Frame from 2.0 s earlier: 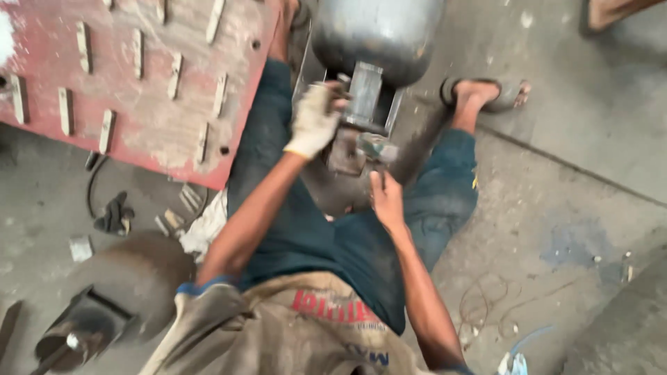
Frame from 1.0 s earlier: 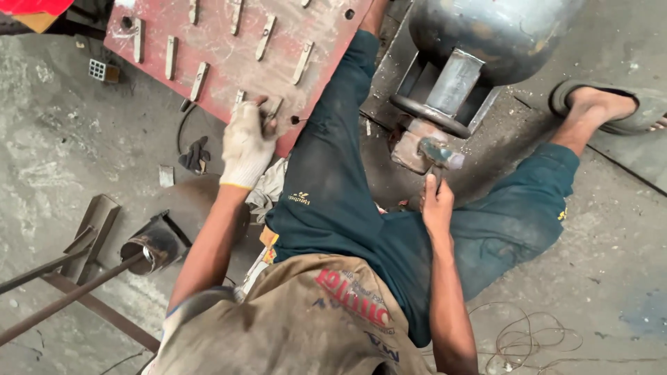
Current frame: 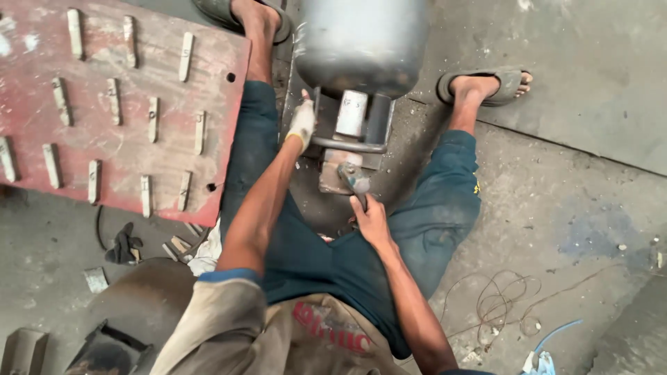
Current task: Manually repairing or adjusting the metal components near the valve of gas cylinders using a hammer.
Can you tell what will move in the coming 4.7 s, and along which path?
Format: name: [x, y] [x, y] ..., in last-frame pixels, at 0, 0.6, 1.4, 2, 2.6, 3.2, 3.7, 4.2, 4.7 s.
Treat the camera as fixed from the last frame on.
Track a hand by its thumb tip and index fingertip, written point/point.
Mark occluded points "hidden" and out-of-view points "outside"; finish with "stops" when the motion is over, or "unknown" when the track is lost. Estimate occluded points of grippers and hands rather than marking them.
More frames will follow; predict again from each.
hammer: [352, 180] [434, 112] [383, 123] [373, 167] [384, 158] [400, 98] [379, 154] [386, 159] [373, 154]
gas cylinder marked 198: [360, 40] [361, 33] [369, 34] [363, 20] stops
steel punch marked 5: [185, 56] [185, 56] [185, 56] [199, 31] [365, 86] [365, 84] [241, 28] [192, 37] [192, 37]
steel punch marked 4: [130, 42] [130, 42] [130, 42] [130, 42] [130, 42] [130, 42] [130, 42] [158, 8] [364, 84]
left hand: [306, 90]/[325, 109] [317, 97]/[315, 96] [317, 104]/[307, 102] [201, 45]/[190, 30] [359, 94]/[365, 79] [354, 89]/[365, 71] [247, 45]/[236, 27] [158, 11]/outside [355, 84]/[359, 68]
right hand: [353, 198]/[355, 201] [405, 150]/[403, 152] [378, 151]/[382, 159] [374, 186]/[377, 198] [383, 181]/[383, 197] [392, 128]/[393, 127] [375, 174]/[377, 184] [384, 179]/[383, 192] [373, 174]/[373, 189]

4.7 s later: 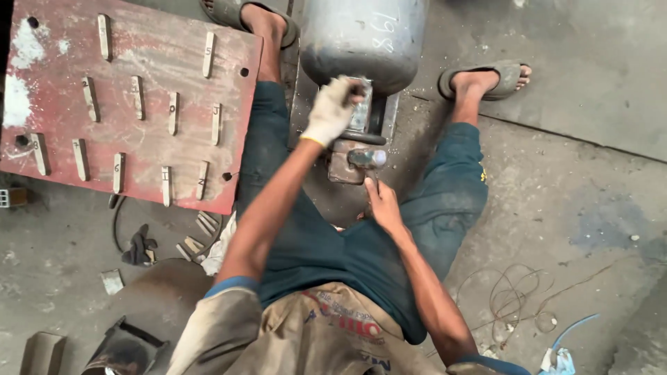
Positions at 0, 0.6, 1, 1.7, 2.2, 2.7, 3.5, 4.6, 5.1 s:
hammer: [367, 160] [584, 103] [356, 155] [368, 166] [361, 159] [477, 58] [356, 159] [355, 157] [359, 152]
steel punch marked 4: [357, 92] [356, 93] [317, 89] [153, 41] stops
steel punch marked 3: [104, 37] [104, 37] [104, 37] [118, 30] [320, 55] [349, 84] [234, 35] [94, 34] [94, 34]
steel marking punch: [138, 98] [138, 98] [138, 98] [138, 98] [138, 98] [138, 98] [138, 98] [114, 92] [345, 85]
left hand: [349, 96]/[353, 82] [354, 104]/[359, 92] [324, 94]/[321, 78] [126, 43]/[102, 28] [323, 65]/[323, 51] [345, 103]/[356, 87] [249, 56]/[237, 40] [127, 95]/[111, 82] [333, 95]/[338, 83]
right hand: [367, 179]/[368, 194] [427, 102]/[422, 105] [356, 165]/[361, 168] [368, 181]/[374, 188] [363, 177]/[369, 185] [441, 118]/[427, 126] [357, 176]/[358, 185] [356, 175]/[356, 188] [359, 171]/[359, 185]

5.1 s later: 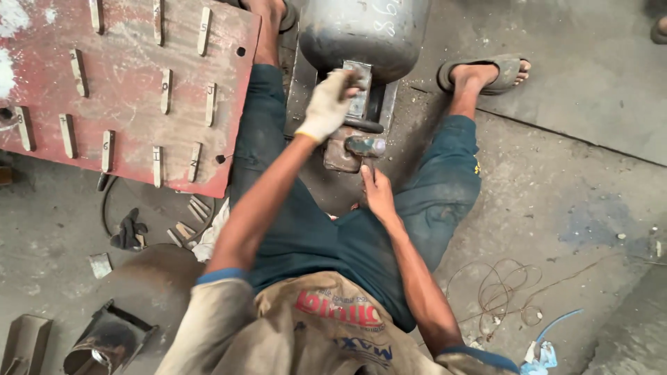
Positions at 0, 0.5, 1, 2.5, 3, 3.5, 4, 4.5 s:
hammer: [365, 148] [611, 68] [352, 146] [372, 145] [375, 147] [372, 146] [429, 81] [397, 88]
steel marking punch: [354, 79] [359, 80] [304, 74] [133, 68] stops
steel punch marked 6: [107, 151] [107, 151] [107, 151] [113, 143] [229, 108] [345, 74] [361, 83] [347, 73]
left hand: [342, 89]/[347, 76] [351, 95]/[361, 79] [306, 88]/[303, 68] [125, 154]/[98, 148] [234, 127]/[237, 112] [347, 83]/[347, 70] [353, 95]/[363, 78] [345, 85]/[352, 68]
right hand: [365, 167]/[364, 181] [485, 95]/[464, 98] [356, 158]/[361, 164] [373, 165]/[369, 180] [376, 166]/[371, 181] [374, 167]/[370, 180] [415, 124]/[415, 138] [381, 125]/[386, 122]

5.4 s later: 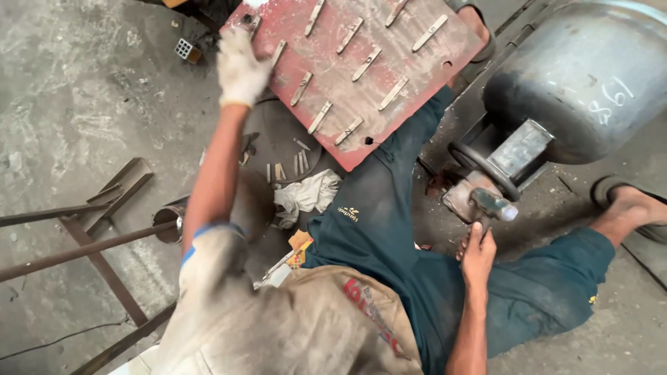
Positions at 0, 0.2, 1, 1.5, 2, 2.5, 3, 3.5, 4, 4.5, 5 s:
hammer: [491, 206] [494, 207] [503, 206] outside [505, 204] [497, 205] [495, 207] [497, 201] outside [540, 204] [462, 203]
steel punch marked 8: [253, 28] [250, 27] [516, 157] [521, 156] [447, 94] [250, 32] [259, 38] stops
steel punch marked J: [393, 93] [393, 93] [393, 93] [393, 93] [393, 93] [393, 93] [390, 92] [519, 137] [508, 150] [494, 138] [387, 107]
left hand: [274, 56]/[253, 37] [249, 33]/[236, 17] [499, 160]/[523, 152] [502, 159]/[521, 153] [438, 104]/[443, 86] [247, 39]/[240, 23] [393, 104]/[392, 84] [501, 149]/[520, 135] [494, 154]/[516, 147] [483, 148]/[499, 138] [381, 118]/[382, 103]
right hand: [477, 224]/[468, 235] [479, 225]/[467, 235] [480, 222]/[469, 231] [607, 236]/[602, 227] [485, 223]/[480, 227] [479, 222]/[470, 236] [473, 223]/[465, 235] [474, 216]/[467, 226] [661, 243]/[620, 235] [506, 219]/[497, 224] [456, 224]/[474, 218]

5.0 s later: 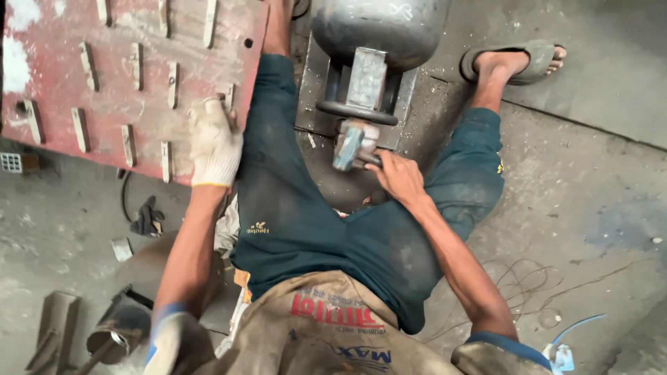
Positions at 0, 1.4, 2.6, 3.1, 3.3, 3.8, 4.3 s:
hammer: [350, 149] [336, 170] stops
gas cylinder marked 198: [377, 27] outside hidden outside stops
left hand: [232, 113]/[223, 99] [301, 6]/[321, 10] [312, 63]/[320, 59] [304, 74]/[311, 68] [293, 69]/[299, 64] outside [332, 3]/outside
right hand: [368, 165]/[380, 151] outside unknown

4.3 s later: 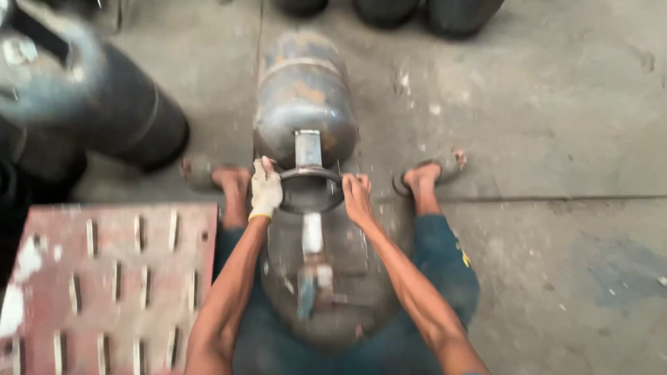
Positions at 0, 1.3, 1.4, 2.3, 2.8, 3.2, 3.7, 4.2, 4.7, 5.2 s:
hammer: [310, 295] [310, 295] [299, 242] [323, 214] [327, 250] [330, 252] [324, 213] [310, 166] [302, 235] [310, 240]
rust-spotted gas cylinder: [305, 102] [313, 160] [314, 161] [312, 163] [302, 159] stops
steel punch marked 2: [171, 348] [171, 348] [171, 348] [171, 348] [198, 282] [257, 268] [317, 188] [310, 168] [224, 245] [189, 282]
left hand: [273, 157]/[265, 152] [286, 209]/[293, 213] [284, 207]/[292, 211] [298, 217]/[286, 213] [206, 282]/[186, 270] [259, 270]/[255, 258] [318, 201]/[321, 188] [314, 185]/[318, 172] [232, 252]/[222, 247] [186, 291]/[163, 283]
right hand: [346, 175]/[347, 168] [341, 228]/[351, 221] [335, 244]/[351, 233] [352, 232]/[353, 241] [348, 266]/[355, 273] [345, 273]/[350, 276] [350, 237]/[354, 247] [365, 182]/[374, 183] [324, 256]/[331, 260] [334, 258]/[343, 270]

